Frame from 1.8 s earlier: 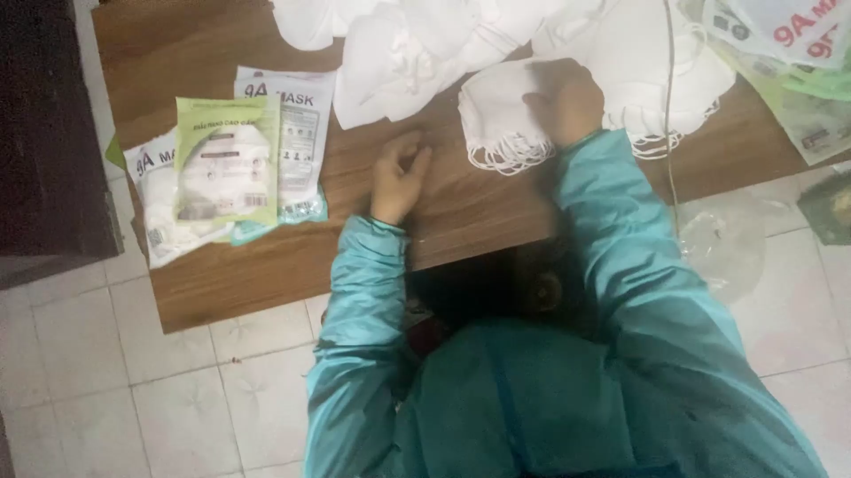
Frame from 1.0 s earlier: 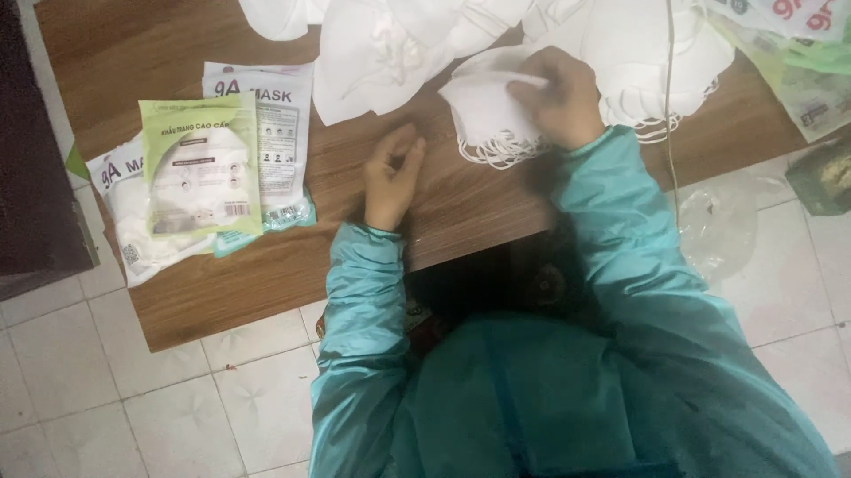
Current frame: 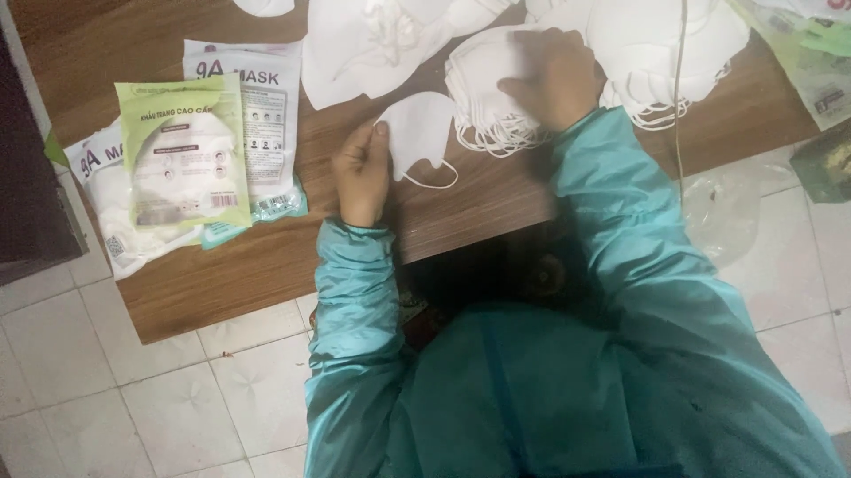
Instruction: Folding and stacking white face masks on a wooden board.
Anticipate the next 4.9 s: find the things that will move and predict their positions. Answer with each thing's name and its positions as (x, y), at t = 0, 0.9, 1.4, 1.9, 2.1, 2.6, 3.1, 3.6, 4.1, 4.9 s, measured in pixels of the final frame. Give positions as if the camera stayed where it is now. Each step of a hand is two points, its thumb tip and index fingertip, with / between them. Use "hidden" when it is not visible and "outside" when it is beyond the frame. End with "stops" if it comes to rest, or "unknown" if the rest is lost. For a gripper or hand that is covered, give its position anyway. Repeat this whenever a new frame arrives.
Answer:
white face mask: (489, 74) (490, 79) (464, 136) (446, 153) (423, 133) (414, 128) (415, 129) (413, 127) hidden hidden
white face mask: hidden hidden hidden hidden (480, 76) (480, 76) (486, 79) (484, 80) (451, 148) (431, 142)
left hand: (383, 132)/(383, 120) (386, 135)/(386, 121) (399, 139)/(395, 126) (414, 150)/(414, 132) (387, 138)/(381, 123) (384, 139)/(381, 123) (387, 139)/(383, 124) (383, 137)/(379, 123) (396, 143)/(394, 128) (394, 144)/(390, 124)
right hand: (506, 82)/(516, 35) (507, 82)/(516, 44) (478, 112)/(476, 97) (453, 135)/(448, 120) (485, 88)/(489, 67) (503, 92)/(518, 40) (502, 91)/(523, 57) (505, 88)/(514, 57) (460, 153)/(455, 117) (460, 108)/(474, 84)

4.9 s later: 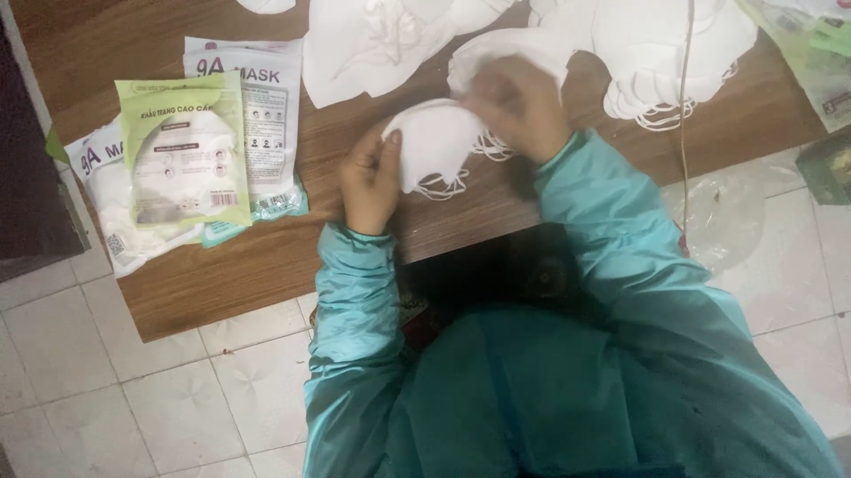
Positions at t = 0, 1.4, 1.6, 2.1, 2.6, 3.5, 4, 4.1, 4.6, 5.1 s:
white face mask: (499, 53) (499, 53) (499, 53) (489, 74) (494, 85) (446, 143) (456, 136) (450, 145) (439, 154) (443, 148)
left hand: (397, 139)/(393, 119) (393, 139)/(390, 121) (394, 139)/(390, 120) (394, 140)/(390, 125) (396, 140)/(390, 122) (402, 142)/(407, 126) (385, 137)/(387, 120) (391, 138)/(394, 122) (407, 146)/(411, 125) (427, 153)/(395, 104)
right hand: (465, 102)/(479, 79) (513, 88)/(521, 46) (513, 84)/(523, 40) (514, 85)/(518, 48) (509, 74)/(513, 47) (465, 117)/(460, 94) (481, 104)/(479, 94) (474, 117)/(470, 111) (459, 125)/(456, 119) (458, 121)/(461, 115)

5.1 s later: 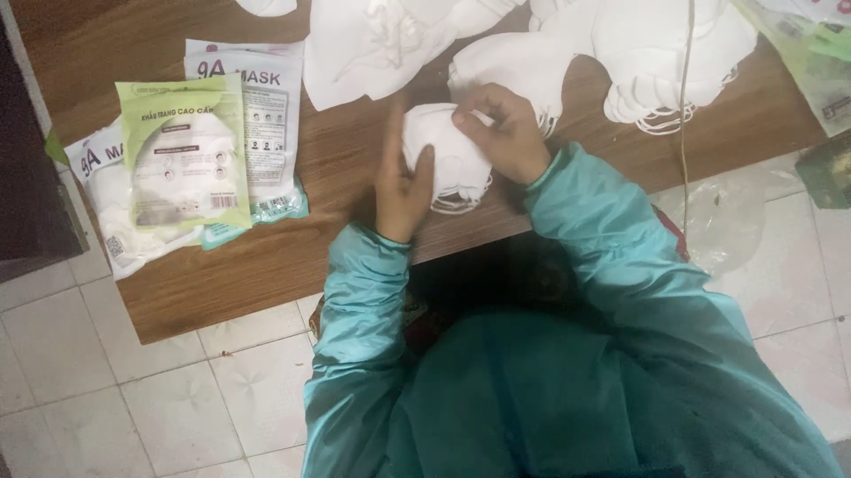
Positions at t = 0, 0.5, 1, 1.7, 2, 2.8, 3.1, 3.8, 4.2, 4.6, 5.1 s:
white face mask: (445, 149) (425, 134) (422, 136) hidden hidden hidden hidden hidden hidden hidden hidden
white face mask: hidden (496, 72) (504, 72) (443, 132) (438, 139) (422, 130) (415, 130) (416, 131) (414, 130) hidden hidden
white face mask: hidden hidden hidden hidden hidden (496, 75) (496, 75) (499, 72) (471, 84) (431, 127) (428, 124)
left hand: (428, 154)/(397, 105) (397, 143)/(397, 119) (399, 141)/(398, 121) (423, 141)/(416, 123) (406, 138)/(402, 126) (385, 133)/(380, 116) (382, 135)/(360, 95) (388, 135)/(389, 112) (398, 128)/(387, 109) (400, 130)/(396, 120) (397, 132)/(393, 121)
right hand: (459, 122)/(463, 116) (513, 97)/(532, 21) (522, 67)/(531, 44) (451, 144)/(456, 87) (451, 145)/(450, 87) (516, 91)/(544, 10) (515, 91)/(548, 8) (527, 75)/(533, 41) (496, 94)/(501, 38) (450, 142)/(451, 88) (505, 84)/(517, 39)

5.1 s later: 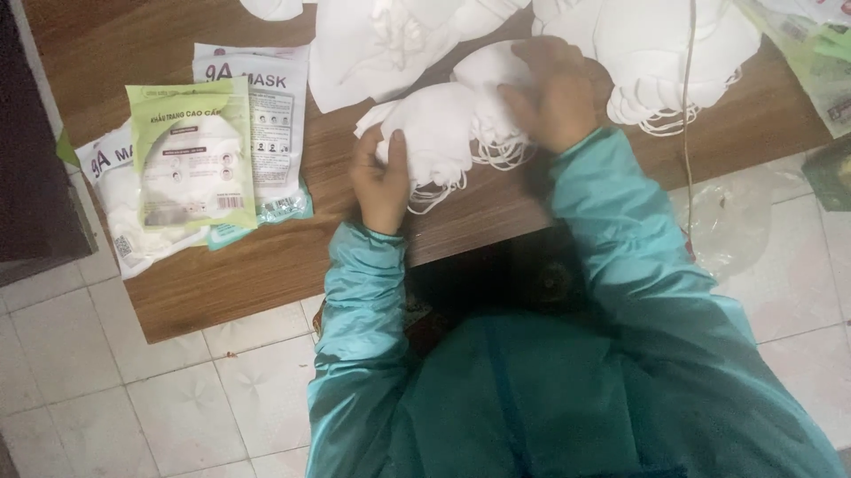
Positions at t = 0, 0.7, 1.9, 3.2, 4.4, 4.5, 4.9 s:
white face mask: (488, 74) (488, 74) (459, 115) (442, 129) hidden hidden hidden
white face mask: hidden hidden hidden (498, 77) (445, 121) (441, 125) (440, 130)
right hand: (505, 89)/(517, 45) (506, 102)/(526, 13) (494, 95)/(494, 75) (502, 112)/(525, 19) (458, 138)/(466, 90) (440, 138)/(462, 99) (459, 114)/(465, 96)

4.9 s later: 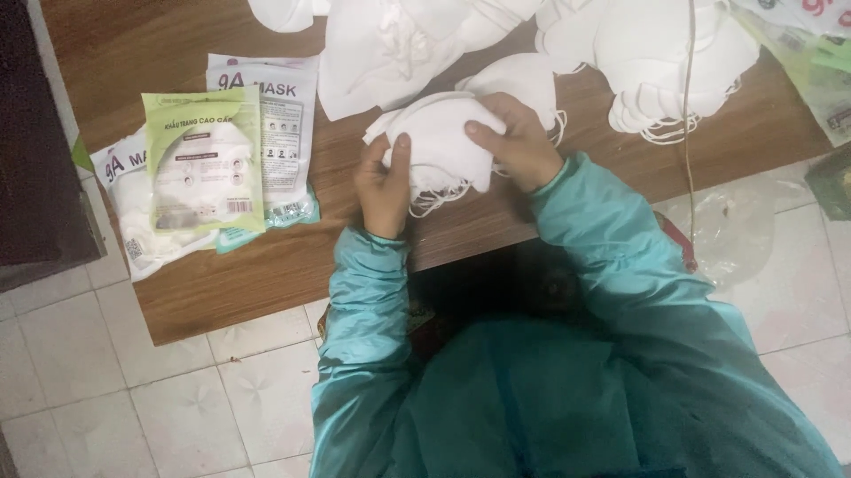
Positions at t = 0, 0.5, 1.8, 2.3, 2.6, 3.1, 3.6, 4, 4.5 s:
white face mask: hidden (491, 88) (522, 77) (453, 130) (448, 140) (448, 139) (441, 141) (434, 136) (430, 135)
left hand: (402, 139)/(402, 134) (403, 143)/(397, 131) (406, 142)/(398, 132) (404, 133)/(406, 129) (422, 136)/(420, 132) (414, 141)/(410, 131) (415, 137)/(406, 122) (403, 135)/(392, 119) (402, 136)/(368, 101)
right hand: (461, 123)/(468, 106) (513, 83)/(523, 61) (547, 62)/(556, 41) (458, 124)/(476, 105) (452, 135)/(467, 118) (497, 85)/(518, 57) (517, 90)/(547, 18) (516, 90)/(542, 28) (530, 79)/(537, 55)

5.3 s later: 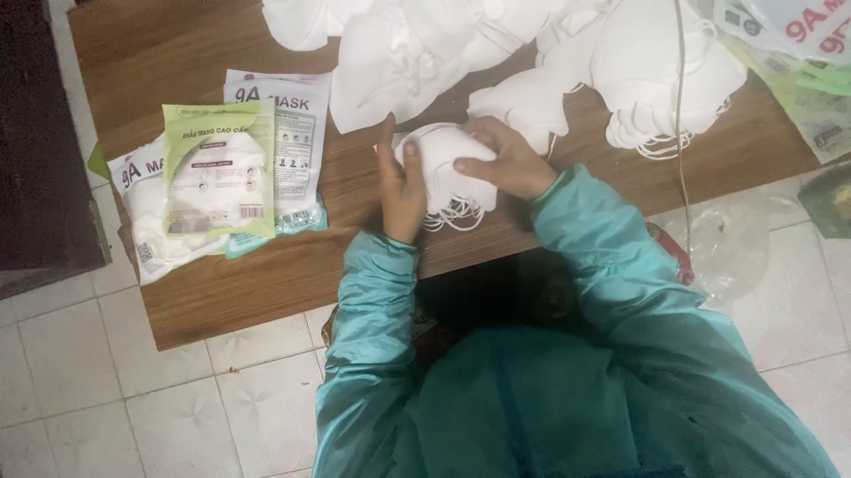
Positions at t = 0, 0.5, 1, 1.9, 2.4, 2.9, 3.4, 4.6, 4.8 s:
white face mask: hidden hidden (508, 111) (498, 114) (452, 161) (440, 155) (440, 161) hidden hidden
white face mask: hidden hidden hidden hidden (514, 108) (514, 108) (507, 121) (472, 169) (463, 165)
left hand: (412, 142)/(389, 117) (426, 161)/(414, 129) (424, 161)/(433, 152) (424, 153)/(423, 145) (426, 148)/(428, 146) (404, 147)/(409, 144) (417, 160)/(411, 148) (441, 164)/(444, 165) (424, 161)/(428, 158)
right hand: (449, 163)/(457, 129) (517, 99)/(525, 89) (536, 116)/(551, 63) (521, 118)/(530, 102) (465, 173)/(469, 152) (505, 147)/(496, 131) (524, 136)/(541, 88) (478, 153)/(485, 146) (485, 140)/(488, 131)

